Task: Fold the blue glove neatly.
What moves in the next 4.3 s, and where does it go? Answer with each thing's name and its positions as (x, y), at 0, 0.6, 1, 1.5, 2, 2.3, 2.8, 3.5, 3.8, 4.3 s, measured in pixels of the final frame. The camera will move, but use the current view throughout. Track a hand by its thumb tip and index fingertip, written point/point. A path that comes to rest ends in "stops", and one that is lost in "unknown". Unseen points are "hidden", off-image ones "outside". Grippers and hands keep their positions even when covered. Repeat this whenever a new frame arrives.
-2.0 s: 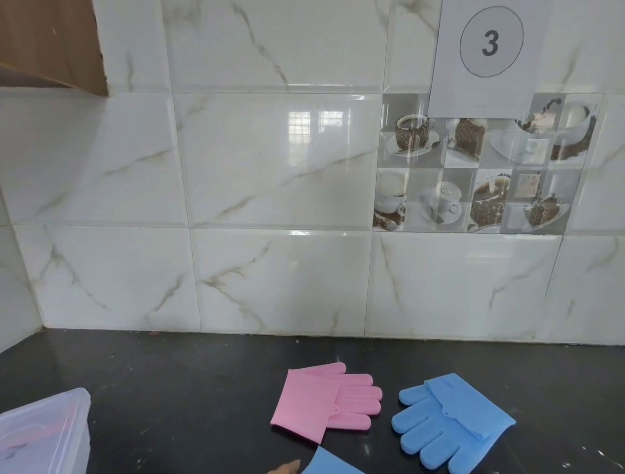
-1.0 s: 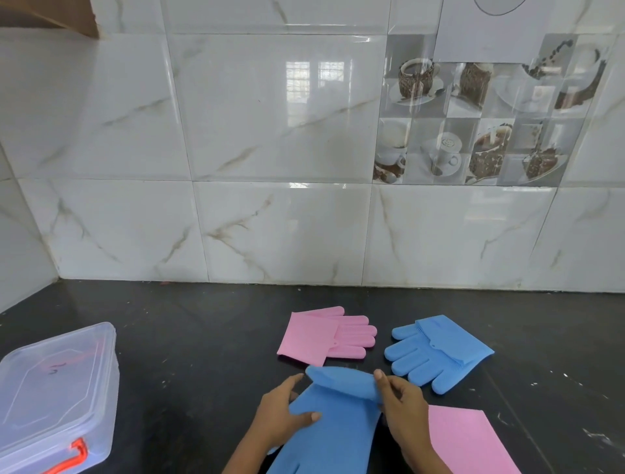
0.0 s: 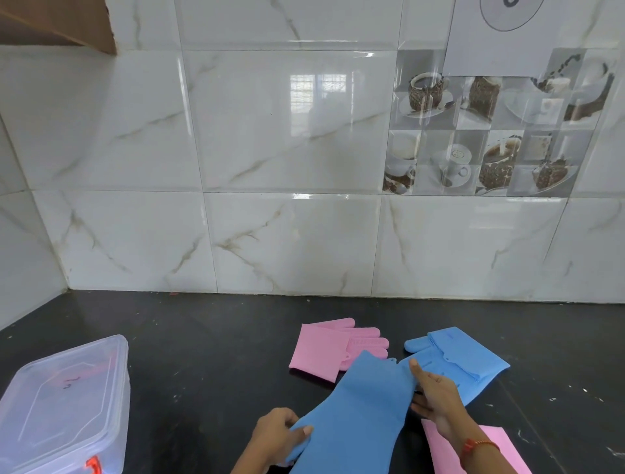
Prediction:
blue silicone glove: (356, 422) (347, 426) (348, 426) (345, 431) (339, 435) (335, 434) (334, 438) (324, 423) (309, 426) (311, 421)
left hand: (310, 418)/(300, 428) (309, 394)/(303, 402) (313, 378)/(306, 383) (313, 377)/(304, 368) (305, 388)/(288, 368) (292, 412)/(264, 390) (278, 431)/(263, 406) (267, 403)/(262, 387) (270, 412)/(243, 395) (282, 414)/(269, 405)
right hand: (409, 361)/(408, 375) (420, 416)/(418, 404) (424, 440)/(425, 426) (421, 455)/(422, 435) (420, 450)/(423, 431) (413, 444)/(418, 426) (395, 410)/(387, 401) (373, 393)/(375, 397) (327, 428)/(313, 440) (308, 432)/(320, 460)

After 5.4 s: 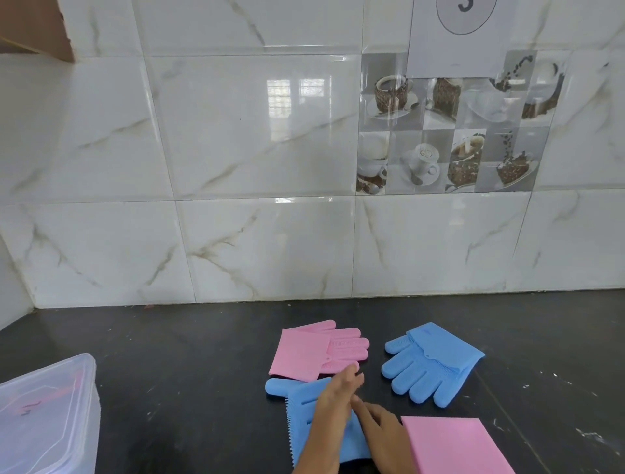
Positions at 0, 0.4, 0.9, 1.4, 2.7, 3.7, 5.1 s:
blue silicone glove: (308, 415) (319, 420) (329, 422) (341, 417) (326, 430) (324, 433) (290, 425)
left hand: (368, 367)/(364, 362) (288, 382)/(254, 386) (307, 374)/(298, 354) (350, 389)/(328, 390) (317, 369)/(302, 344) (298, 367)/(300, 342) unknown
right hand: (351, 399)/(357, 413) (324, 435)/(337, 403) (331, 444)/(342, 390) (332, 436)/(344, 401) (344, 397)/(357, 378) (350, 355)/(365, 347) (300, 442)/(296, 394)

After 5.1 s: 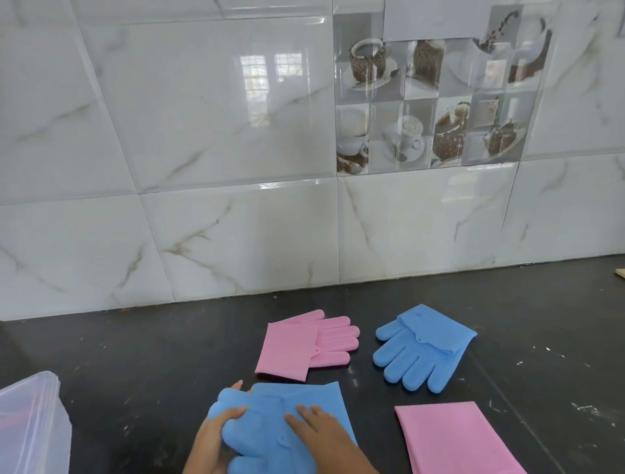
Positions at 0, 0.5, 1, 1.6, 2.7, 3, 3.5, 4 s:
blue silicone glove: (278, 427) (307, 422) (318, 423) (320, 425) (358, 452) stops
blue silicone glove: (424, 346) (424, 346) (424, 346) (424, 341) (318, 419) (308, 419) stops
right hand: (290, 446)/(283, 395) (371, 405)/(369, 393) (431, 378)/(449, 362) (432, 339)/(435, 339) (326, 436)/(328, 427) (378, 406)/(400, 400) (402, 416)/(404, 421) (408, 417)/(418, 421)

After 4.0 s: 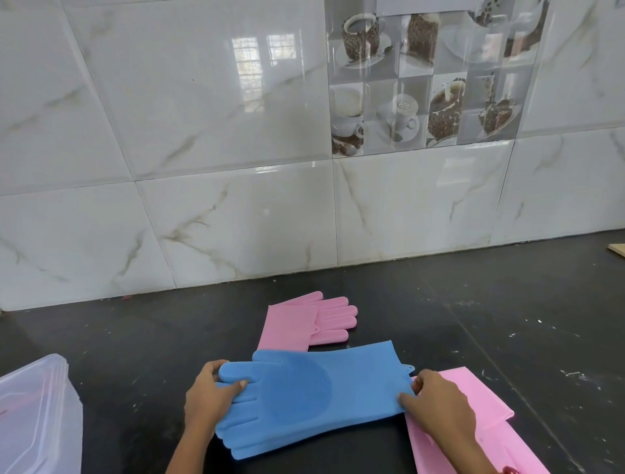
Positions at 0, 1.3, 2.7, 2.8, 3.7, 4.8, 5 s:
blue silicone glove: (303, 435) (303, 435) (303, 435) (303, 435) (303, 435) (304, 442) (320, 449)
blue silicone glove: (312, 393) (313, 377) (304, 355) (313, 384) (312, 385) (311, 390) (315, 392)
left hand: (247, 381)/(230, 365) (284, 342)/(264, 335) (222, 371)/(222, 372) (222, 399)/(226, 401) (250, 392)/(234, 390) (244, 392)/(212, 380) (259, 398)/(217, 388)
right hand: (404, 386)/(413, 389) (362, 381)/(357, 341) (387, 338)/(376, 336) (398, 370)/(375, 374) (382, 383)/(388, 343) (379, 367)/(400, 354) (384, 367)/(404, 351)

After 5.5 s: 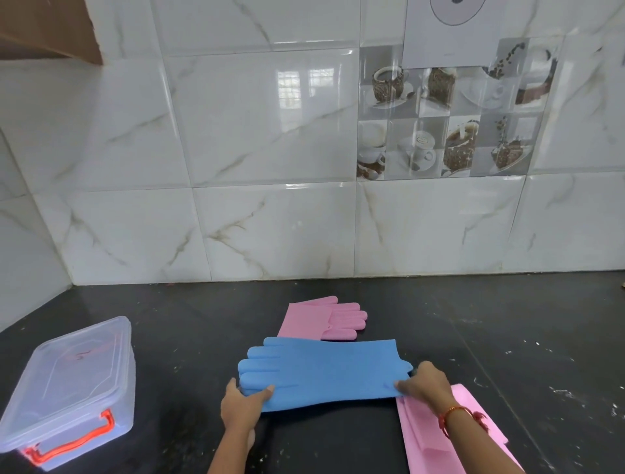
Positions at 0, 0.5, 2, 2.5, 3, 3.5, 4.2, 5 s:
blue silicone glove: (317, 399) (314, 395) (278, 401) (295, 399) (289, 403) (297, 396) (289, 399) (279, 400)
blue silicone glove: (322, 371) (320, 370) (297, 362) (293, 366) (293, 369) (293, 365) stops
left hand: (274, 391)/(233, 382) (264, 375)/(260, 384) (269, 383)/(267, 379) (283, 369)/(237, 359) (277, 384)/(254, 363) (285, 366)/(254, 351) (283, 371)/(249, 356) (290, 354)/(279, 361)
right hand: (397, 383)/(411, 382) (387, 374)/(399, 372) (283, 371)/(273, 333) (283, 387)/(302, 340) (300, 386)/(312, 351) (291, 410)/(296, 366) (279, 387)/(300, 358) (278, 372)/(298, 347)

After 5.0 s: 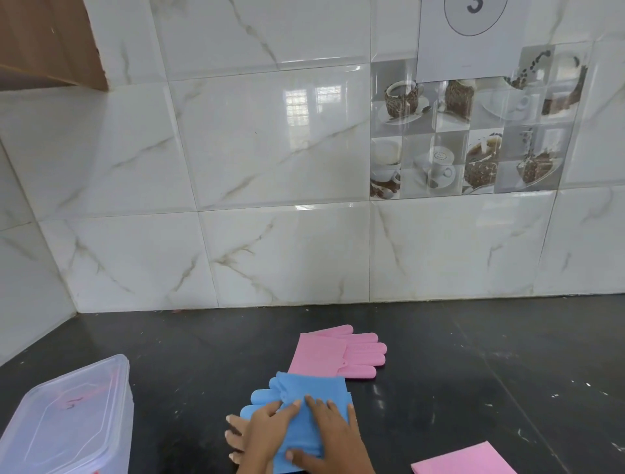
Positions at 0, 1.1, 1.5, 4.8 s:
blue silicone glove: (290, 464) (343, 451) (348, 452) (344, 427)
blue silicone glove: (303, 412) (346, 419) (350, 417) (342, 407)
left hand: (303, 400)/(290, 406) (296, 425)/(291, 434) (290, 401)/(280, 410) (336, 391)/(313, 362)
right hand: (289, 427)/(311, 390) (411, 407)/(409, 395) (413, 409)/(407, 398) (365, 381)/(369, 356)

